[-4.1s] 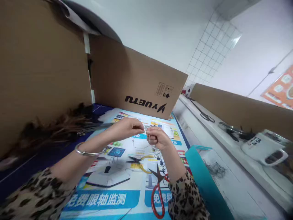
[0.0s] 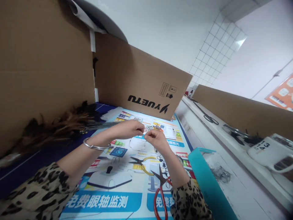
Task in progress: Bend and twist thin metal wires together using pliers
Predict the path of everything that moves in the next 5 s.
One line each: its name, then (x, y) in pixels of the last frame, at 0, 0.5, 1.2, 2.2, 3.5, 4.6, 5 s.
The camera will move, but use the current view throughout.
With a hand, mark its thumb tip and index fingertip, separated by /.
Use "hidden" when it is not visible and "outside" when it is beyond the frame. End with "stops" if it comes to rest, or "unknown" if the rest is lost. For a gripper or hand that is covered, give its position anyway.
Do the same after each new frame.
thin metal wire piece: (145, 133) (147, 134) (152, 129) (149, 132) (143, 136) (141, 141) (139, 143)
left hand: (142, 133)/(142, 136) (143, 133)/(145, 135) (147, 131)/(149, 127) (144, 141)/(143, 136) (140, 138)/(138, 137) (138, 140)/(135, 142) (137, 143)/(135, 144)

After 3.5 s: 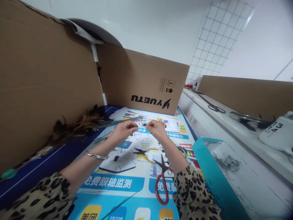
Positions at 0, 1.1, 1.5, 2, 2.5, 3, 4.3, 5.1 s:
thin metal wire piece: (142, 127) (141, 132) (139, 134) (139, 135) (139, 129) (138, 132) (139, 132) (140, 138)
left hand: (139, 128)/(138, 128) (138, 131)/(136, 134) (137, 134)/(136, 135) (137, 133)/(137, 135) (134, 129)/(133, 131) (134, 129)/(133, 130) (136, 128)/(135, 131) (138, 135)/(139, 137)
right hand: (147, 127)/(147, 129) (145, 129)/(146, 131) (143, 133)/(143, 134) (142, 133)/(143, 134) (145, 129)/(146, 131) (143, 135)/(143, 136) (146, 132)/(145, 136) (142, 141)/(144, 143)

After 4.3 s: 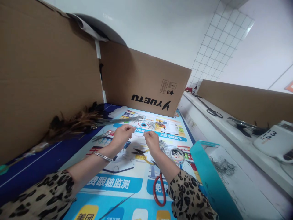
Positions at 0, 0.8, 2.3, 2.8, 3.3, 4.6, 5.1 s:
yellow-handled pliers: (144, 153) (144, 153) (144, 153) (144, 153) (138, 150) (136, 146) (133, 149)
thin metal wire piece: (139, 133) (140, 138) (129, 149) (128, 150) (120, 147) (118, 147) (119, 149)
left hand: (136, 129)/(135, 132) (138, 136)/(139, 137) (128, 139)/(127, 143) (127, 141)/(127, 144) (123, 138)/(123, 142) (120, 139)/(120, 142) (121, 142)/(121, 145)
right hand: (146, 133)/(144, 137) (142, 141)/(143, 144) (136, 152)/(135, 152) (137, 151)/(136, 153) (149, 154)/(150, 150) (143, 149)/(148, 148) (144, 156)/(146, 155)

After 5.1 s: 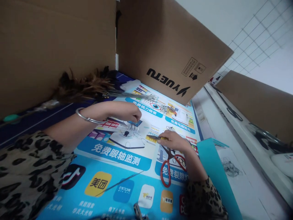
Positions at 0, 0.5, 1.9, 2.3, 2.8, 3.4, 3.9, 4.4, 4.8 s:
yellow-handled pliers: (158, 138) (151, 135) (151, 133) (147, 138) (144, 139) (153, 130) (153, 131) (153, 136) (152, 137)
thin metal wire piece: (134, 128) hidden (134, 129) (133, 128) (132, 128) (135, 129) (140, 129) (138, 133) (136, 137)
right hand: (158, 141)/(158, 140) (149, 140)/(152, 136) (147, 139)/(153, 135) (145, 143)/(151, 138) (143, 146)/(148, 140) (151, 136)/(156, 132) (150, 137)/(155, 133) (152, 140)/(150, 140) (151, 141)/(150, 141)

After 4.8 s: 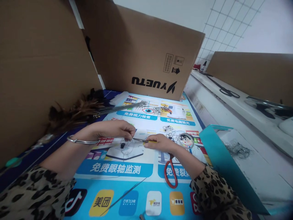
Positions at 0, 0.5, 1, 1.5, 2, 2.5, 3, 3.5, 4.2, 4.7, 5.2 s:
yellow-handled pliers: (146, 141) (151, 138) (152, 141) stops
thin metal wire piece: (128, 145) (132, 139) (134, 140) (134, 139) (135, 140) (135, 140) (135, 139) (135, 138) (134, 139) (135, 140) (136, 141)
left hand: (131, 138)/(130, 141) (133, 135)/(132, 138) (134, 137)/(134, 137) (137, 136)/(135, 135) (137, 134)/(137, 136) (137, 135)/(135, 137) (137, 135)/(136, 135) (138, 135)/(136, 134) (138, 133)/(136, 133) (138, 135)/(136, 136) (137, 136)/(138, 138)
right hand: (145, 145)/(146, 145) (149, 141)/(150, 142) (150, 145)/(152, 140) stops

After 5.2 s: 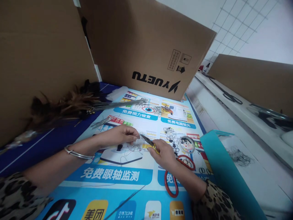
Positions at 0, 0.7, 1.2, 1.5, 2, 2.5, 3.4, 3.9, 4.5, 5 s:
thin metal wire piece: (136, 144) (135, 143) (135, 142) (135, 142) (134, 142) (132, 145) (132, 145) (132, 145) (130, 148) (132, 151)
left hand: (137, 139)/(138, 141) (136, 139)/(136, 143) (136, 139)/(136, 142) (136, 139)/(135, 142) (136, 138)/(135, 141) (136, 142)/(134, 145) (136, 142)/(133, 145) (138, 140)/(132, 145) (136, 139)/(132, 143) (136, 143)/(132, 147)
right hand: (150, 148)/(152, 143) (149, 149)/(151, 144) (150, 149)/(152, 141) (151, 148)/(153, 140) (149, 150)/(150, 142) (148, 153)/(149, 144) (147, 154)/(148, 146) (148, 154)/(148, 145) (153, 149)/(153, 141) (150, 154)/(150, 144)

